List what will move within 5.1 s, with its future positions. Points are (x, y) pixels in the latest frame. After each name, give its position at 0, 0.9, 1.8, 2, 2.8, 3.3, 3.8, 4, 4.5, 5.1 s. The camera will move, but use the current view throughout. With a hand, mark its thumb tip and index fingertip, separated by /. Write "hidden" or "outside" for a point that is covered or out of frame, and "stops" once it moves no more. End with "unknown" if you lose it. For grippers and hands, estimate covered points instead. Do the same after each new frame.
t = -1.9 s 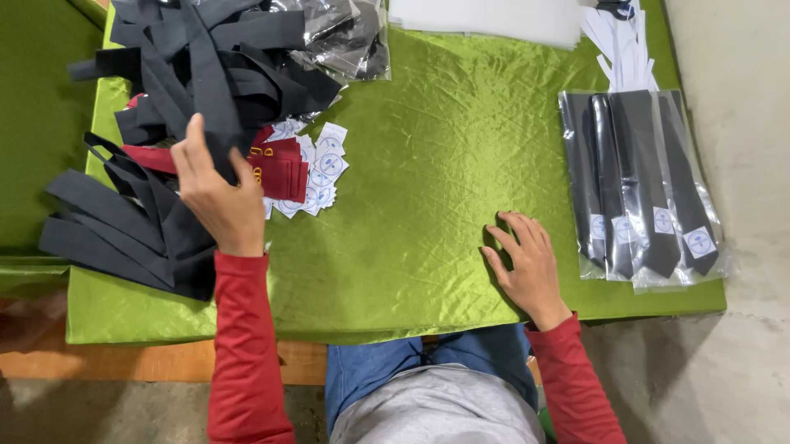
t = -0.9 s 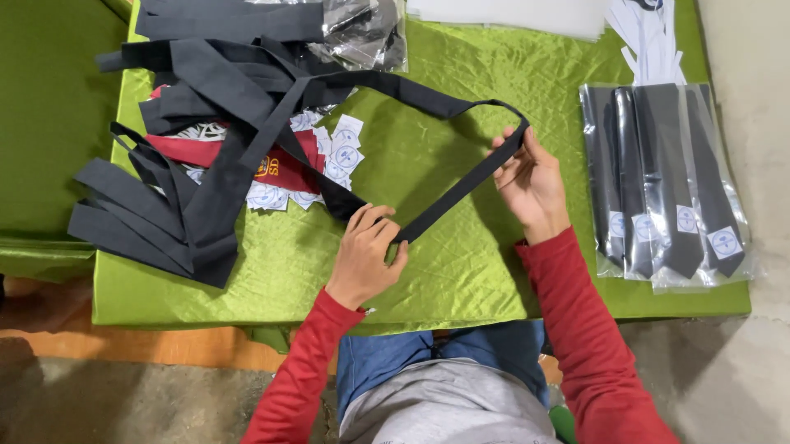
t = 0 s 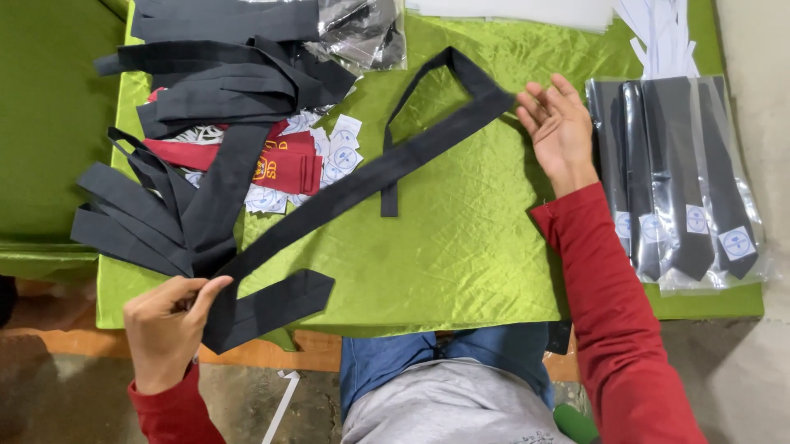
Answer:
black necktie: (370, 176) (384, 179) (342, 193) (338, 203) (336, 205) (340, 199) (338, 215) (332, 197) (331, 200) (311, 209)
left hand: (229, 281)/(213, 289) (343, 200)/(337, 195) (127, 286)/(127, 264) (137, 266)/(115, 239) (259, 227)/(231, 213) (245, 206)/(238, 204) (196, 236)/(173, 219) (195, 230)/(158, 216) (209, 219)/(184, 222) (218, 219)/(184, 224)
right hand: (549, 90)/(553, 77) (475, 145)/(475, 140) (563, 126)/(558, 85) (567, 121)/(566, 72) (563, 108)/(595, 63) (583, 87)/(573, 92) (593, 92)/(593, 97) (592, 87)/(594, 112) (579, 96)/(588, 93) (325, 256)/(319, 204)

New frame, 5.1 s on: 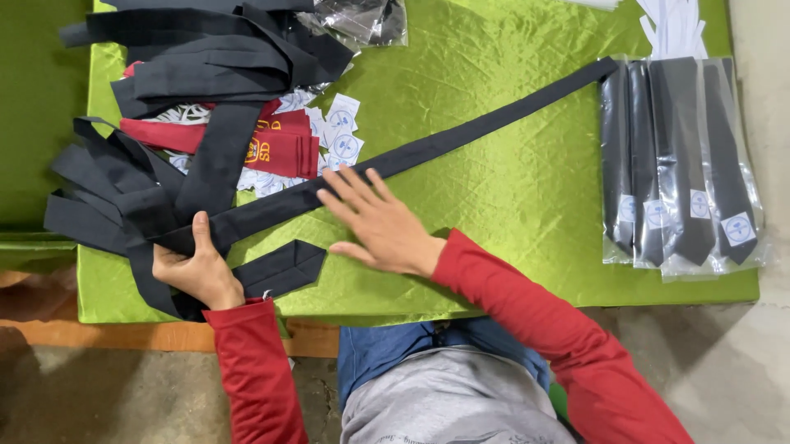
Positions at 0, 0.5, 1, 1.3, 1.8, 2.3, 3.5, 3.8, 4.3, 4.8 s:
black necktie: (309, 197) (305, 199) (318, 186) (318, 186) (303, 194) (301, 192) (314, 186) (320, 183) (321, 182) (314, 235)
left hand: (209, 209)/(172, 215) (204, 211)/(162, 216) (191, 213)/(163, 216) (192, 211)/(167, 217) (205, 211)/(158, 217) (202, 218)/(169, 229) (162, 226)/(160, 234) (161, 229)/(160, 238) (185, 214)/(148, 217) (242, 233)/(167, 217)
right hand: (326, 248)/(318, 192) (288, 250)/(285, 199) (425, 161)/(436, 119) (491, 121)/(511, 89) (312, 190)/(308, 178) (307, 170)/(311, 175) (456, 140)/(465, 101) (533, 82)/(554, 53) (514, 88)/(519, 67) (354, 236)/(365, 220)

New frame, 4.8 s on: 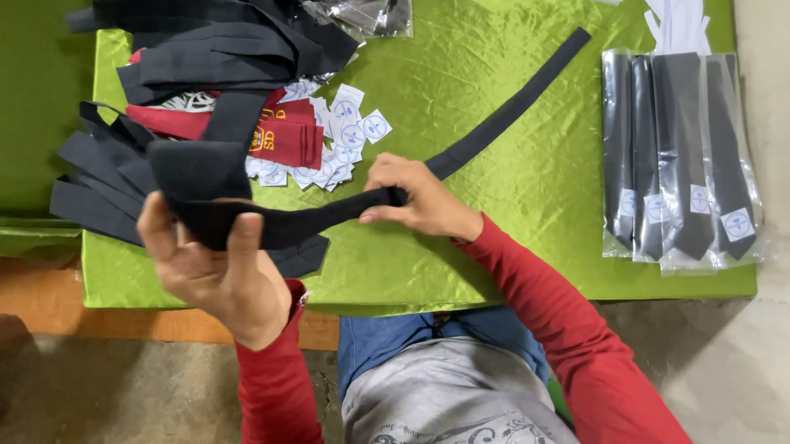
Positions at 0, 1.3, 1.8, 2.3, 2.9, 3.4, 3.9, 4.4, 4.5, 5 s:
black necktie: (321, 218) (390, 251) (404, 244) (401, 196) (415, 183) (415, 186) (409, 191) (397, 205) (397, 205) (412, 191)
white label with blue round logo: (374, 126) (374, 126) (374, 126) (374, 126) (374, 126) (374, 126) (374, 126) (358, 98) stops
left hand: (251, 212)/(178, 194) (399, 227)/(364, 202) (418, 294)/(380, 321) (278, 298)/(255, 300) (263, 300)/(255, 293) (280, 304)/(247, 275) (303, 298)/(266, 274) (304, 295)/(269, 274) (303, 295)/(269, 274) (303, 304)/(265, 276)
right hand: (359, 222)/(370, 206) (427, 219)/(375, 248) (397, 228)/(379, 209) (529, 71)/(521, 56) (586, 40)/(563, 37) (560, 51)/(578, 21) (432, 143)/(427, 133) (331, 185)/(326, 160) (328, 178)/(326, 158) (524, 103)/(516, 74)

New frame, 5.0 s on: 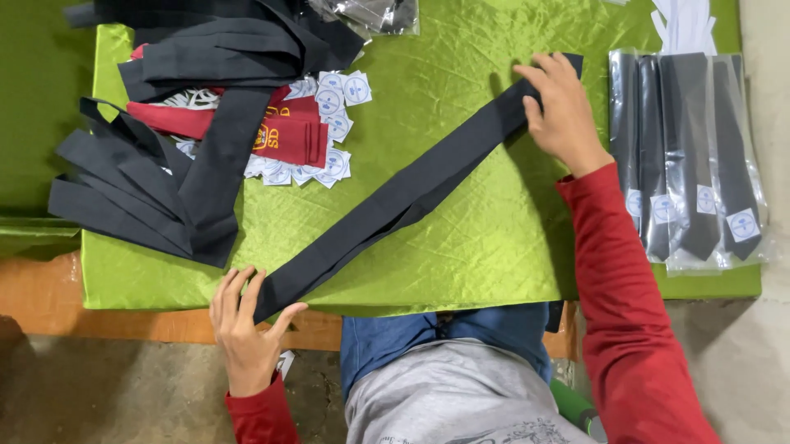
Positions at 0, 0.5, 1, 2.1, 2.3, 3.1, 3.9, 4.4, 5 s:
black necktie: (413, 187) (408, 192) (411, 189) (408, 177) (414, 175) (430, 167) (398, 193) (395, 189) (392, 195)
left hand: (302, 302)/(265, 274) (259, 298)/(244, 280) (238, 308)/(231, 306) (222, 304)/(216, 307) (232, 298)/(234, 309) (230, 300)/(215, 287) (213, 295)/(189, 284) (370, 225)/(350, 192) (371, 231)/(348, 193)
right hand: (527, 99)/(518, 70) (554, 64)/(566, 43) (579, 58)/(590, 44) (564, 56)/(576, 36) (567, 59)/(574, 42) unknown

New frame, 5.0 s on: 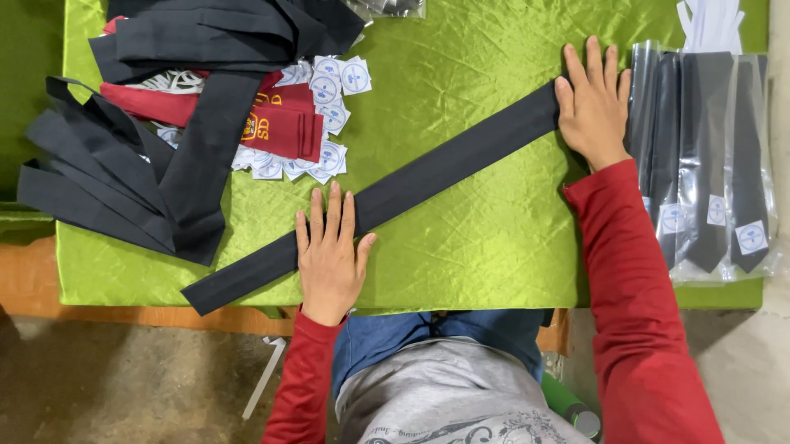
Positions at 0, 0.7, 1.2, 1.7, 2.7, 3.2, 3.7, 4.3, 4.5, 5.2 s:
black necktie: (395, 194) (409, 186) (396, 195) (393, 193) (378, 188) (394, 182) (379, 188) (404, 173) stops
left hand: (373, 233)/(349, 192) (234, 265)/(233, 258) (193, 292)/(159, 283) (200, 291)/(188, 282) (191, 307)/(163, 301) (199, 299)/(170, 278) (194, 306)/(163, 294) (241, 298)/(219, 267) (255, 291)/(233, 268) (250, 285)/(235, 268)
right hand: (561, 79)/(570, 45) (598, 76)/(593, 56) (565, 106)/(552, 83) (574, 92)/(574, 82) (564, 84)/(577, 81) (574, 63)/(578, 77) (566, 65)/(567, 72) (613, 38)/(611, 40) (612, 40)/(613, 36) (633, 28)/(631, 29)

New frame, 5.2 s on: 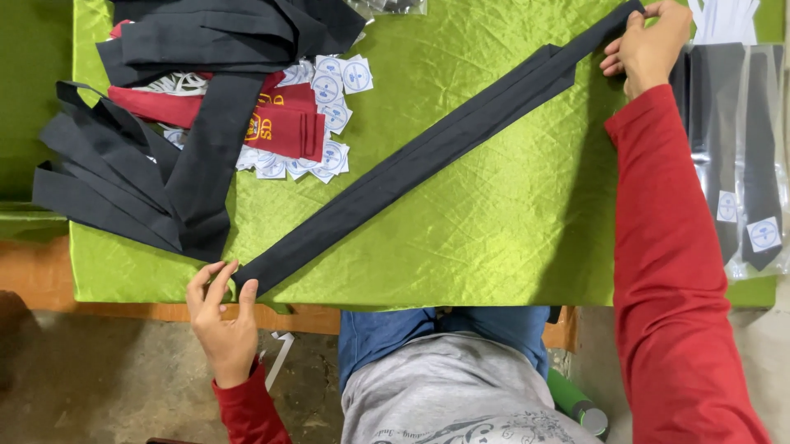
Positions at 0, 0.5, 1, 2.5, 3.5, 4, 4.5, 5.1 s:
left hand: (252, 281)/(237, 263) (251, 287)/(224, 262) (256, 286)/(230, 263) (251, 276)/(235, 261) (276, 280)/(236, 263) (263, 277)/(238, 265) (264, 277)/(239, 265) (272, 279)/(237, 265)
right hand: (638, 16)/(636, 18) outside (538, 80)/(525, 93) (552, 49)/(560, 57) (536, 84)/(531, 74) (541, 97)/(522, 65) (492, 123)/(483, 90) (484, 139)/(491, 95)

